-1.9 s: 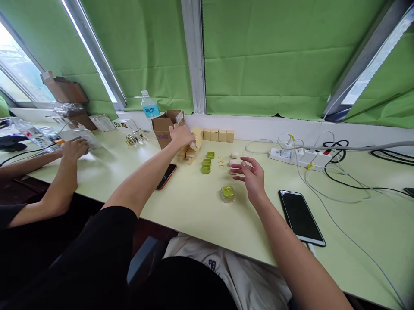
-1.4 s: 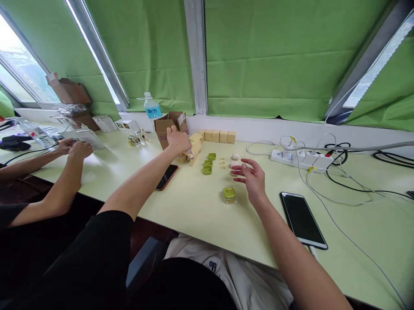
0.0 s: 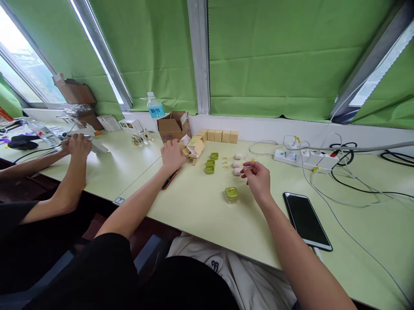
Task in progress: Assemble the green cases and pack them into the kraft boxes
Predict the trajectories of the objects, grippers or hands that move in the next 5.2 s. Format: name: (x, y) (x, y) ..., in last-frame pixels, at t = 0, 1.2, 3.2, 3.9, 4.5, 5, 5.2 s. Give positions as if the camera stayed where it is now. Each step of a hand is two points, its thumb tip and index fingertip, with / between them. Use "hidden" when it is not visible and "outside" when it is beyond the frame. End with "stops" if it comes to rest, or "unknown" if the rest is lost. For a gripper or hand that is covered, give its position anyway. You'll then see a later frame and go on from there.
green case base: (231, 192) (231, 192) (232, 191) (230, 166) (219, 164) (225, 167) (226, 167)
clear case cover: (231, 199) (231, 199) (232, 198) (235, 170) (242, 166) (268, 161) (265, 161)
white egg-shaped insert: hidden hidden hidden hidden (224, 165) (230, 170) (231, 170)
left hand: (182, 153)/(179, 144) (186, 150)/(186, 145) (235, 202)/(236, 186) (228, 158)/(233, 167) (218, 158)/(222, 160) (223, 161)/(228, 163) (224, 162)/(229, 164)
right hand: (242, 165)/(243, 166) (239, 165)/(241, 166) (244, 173)/(242, 170) (231, 175)/(232, 162) (241, 172)/(244, 158) (266, 164)/(274, 155) (263, 164)/(270, 156)

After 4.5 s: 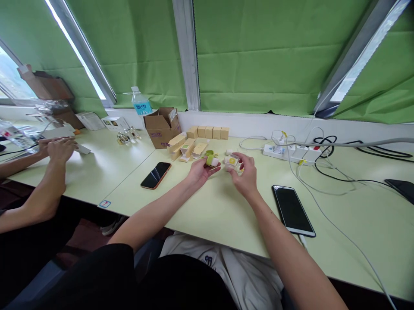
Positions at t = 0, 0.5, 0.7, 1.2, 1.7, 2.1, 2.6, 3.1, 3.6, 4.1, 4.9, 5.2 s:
green case base: (210, 160) (216, 164) (217, 164) (218, 164) (214, 168) (219, 169) (222, 174) (223, 174) (223, 175) (216, 161) (215, 161) (221, 167)
clear case cover: (232, 162) (257, 156) (255, 157) stops
white egg-shaped insert: (215, 162) (220, 167) (222, 166) (223, 167) (218, 170) (223, 169) (226, 170) (224, 170) (227, 167) (236, 163) (230, 173) (229, 175)
left hand: (209, 155)/(212, 156) (214, 158)/(218, 160) (215, 159)/(219, 160) (216, 160)/(221, 162) (218, 163)/(220, 168) (222, 158)/(224, 156) (226, 167)/(229, 165) (220, 169)/(225, 172) (227, 163)/(227, 171) (222, 169)/(218, 157) (221, 170)/(216, 156) (224, 176)/(223, 162)
right hand: (231, 168)/(233, 153) (255, 159)/(263, 150) (253, 159)/(259, 151) (255, 157)/(259, 149) (224, 174)/(214, 164) (223, 173)/(219, 163) (225, 173)/(222, 164) (224, 172)/(220, 168) (227, 169)/(227, 165) (234, 165)/(234, 159) (231, 175)/(231, 171) (231, 168)/(228, 167)

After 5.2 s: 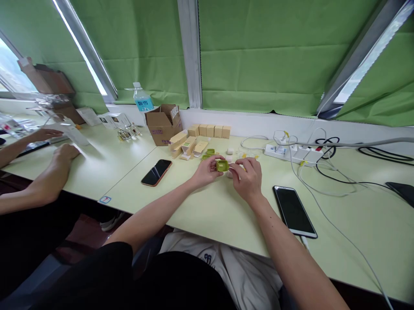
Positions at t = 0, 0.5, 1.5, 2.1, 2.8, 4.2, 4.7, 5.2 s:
green case base: (222, 165) (223, 171) (223, 171) (201, 164) (204, 173) stops
small gold ring: hidden (226, 170) (226, 170) (221, 162) (216, 166) (216, 166) (216, 166) hidden
kraft box with green label: hidden hidden hidden hidden hidden hidden (201, 127) (230, 161)
left hand: (224, 175)/(224, 161) (227, 179)/(232, 164) (227, 178)/(232, 166) (202, 172)/(205, 161) (204, 178)/(204, 169) unknown
right hand: (232, 167)/(229, 166) (230, 168)/(226, 169) (229, 169)/(227, 169) (225, 161)/(223, 163) (238, 165)/(236, 169) (231, 171)/(232, 173) (233, 170)/(231, 171) (226, 166)/(238, 147)

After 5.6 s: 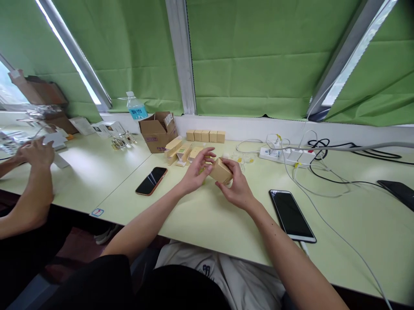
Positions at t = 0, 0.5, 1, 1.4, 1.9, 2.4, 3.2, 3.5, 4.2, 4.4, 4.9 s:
kraft box with green label: (221, 171) (220, 173) (224, 171) (225, 171) (220, 173) (216, 177) (213, 192) stops
green case base: hidden hidden hidden hidden hidden (189, 155) (215, 168) (215, 166) (218, 166) (225, 165) (230, 186)
clear case cover: hidden hidden hidden hidden hidden (193, 151) (219, 172) (219, 170) (221, 170) (225, 170) (230, 192)
left hand: (213, 165)/(215, 149) (214, 169)/(217, 164) (206, 169)/(214, 169) (214, 170)/(215, 163) (212, 166)/(208, 168) (188, 147)/(185, 154) (214, 161)/(206, 167) (213, 161)/(206, 166) (214, 161)/(208, 165) (210, 159)/(208, 159) (207, 195)/(216, 176)
right hand: (218, 181)/(223, 160) (222, 181)/(219, 164) (225, 179)/(224, 164) (226, 178)/(225, 162) (224, 178)/(222, 164) (222, 185)/(222, 165) (213, 177)/(216, 158) (215, 172)/(214, 158) (217, 172)/(217, 159) (224, 172)/(225, 159) (232, 194)/(227, 185)

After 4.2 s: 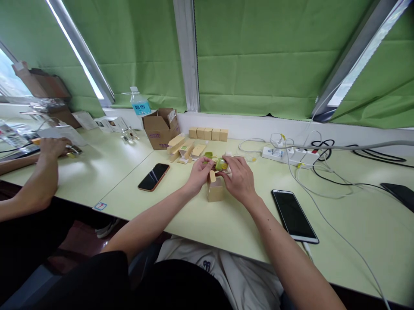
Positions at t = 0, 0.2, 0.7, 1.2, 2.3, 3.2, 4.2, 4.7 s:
kraft box with green label: (215, 189) (215, 189) (215, 190) (215, 174) (225, 152) (228, 155) (223, 159) (180, 169)
green case base: (221, 164) (228, 163) (233, 184) (230, 189) stops
clear case cover: (224, 168) (229, 168) (232, 190) (230, 195) stops
left hand: (217, 159)/(211, 163) (214, 156)/(211, 157) (210, 192)/(219, 174) (214, 166)/(214, 162) (223, 168)/(211, 148) (211, 168)/(221, 161) (215, 160)/(205, 158) (173, 167)/(170, 164)
right hand: (220, 170)/(220, 157) (227, 170)/(228, 157) (234, 192)/(230, 183) (233, 179)/(230, 166) (222, 155)/(226, 151) (229, 150)/(229, 153) (222, 157)/(225, 155) (223, 155)/(225, 155)

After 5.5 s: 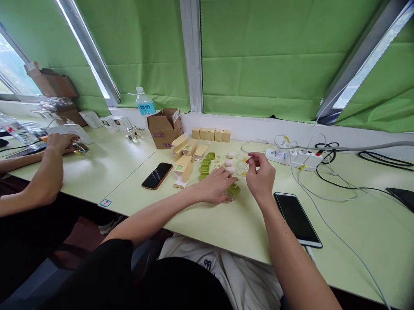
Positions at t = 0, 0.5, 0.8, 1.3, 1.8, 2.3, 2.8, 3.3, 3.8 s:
green case base: (234, 189) (228, 162) (225, 163) (220, 168) (207, 159) (209, 160) (211, 161) (214, 168) (213, 172)
clear case cover: (233, 195) (228, 168) (229, 169) (224, 172) (249, 163) (258, 164) stops
white egg-shaped insert: hidden hidden hidden hidden (212, 160) (215, 162) (216, 163) (217, 171) (216, 175)
left hand: (231, 201)/(237, 185) (230, 169)/(230, 158) (222, 157)/(226, 161) (220, 159)/(224, 162) (205, 153)/(211, 152) (208, 155)/(212, 154) (210, 156)/(213, 157) (219, 163)/(215, 170) (219, 165)/(212, 171)
right hand: (250, 161)/(247, 155) (228, 168)/(231, 156) (223, 173)/(225, 158) (221, 174)/(220, 160) (242, 165)/(251, 154) (255, 165)/(264, 160) (257, 163)/(265, 157) (221, 176)/(210, 169) (218, 177)/(212, 168)

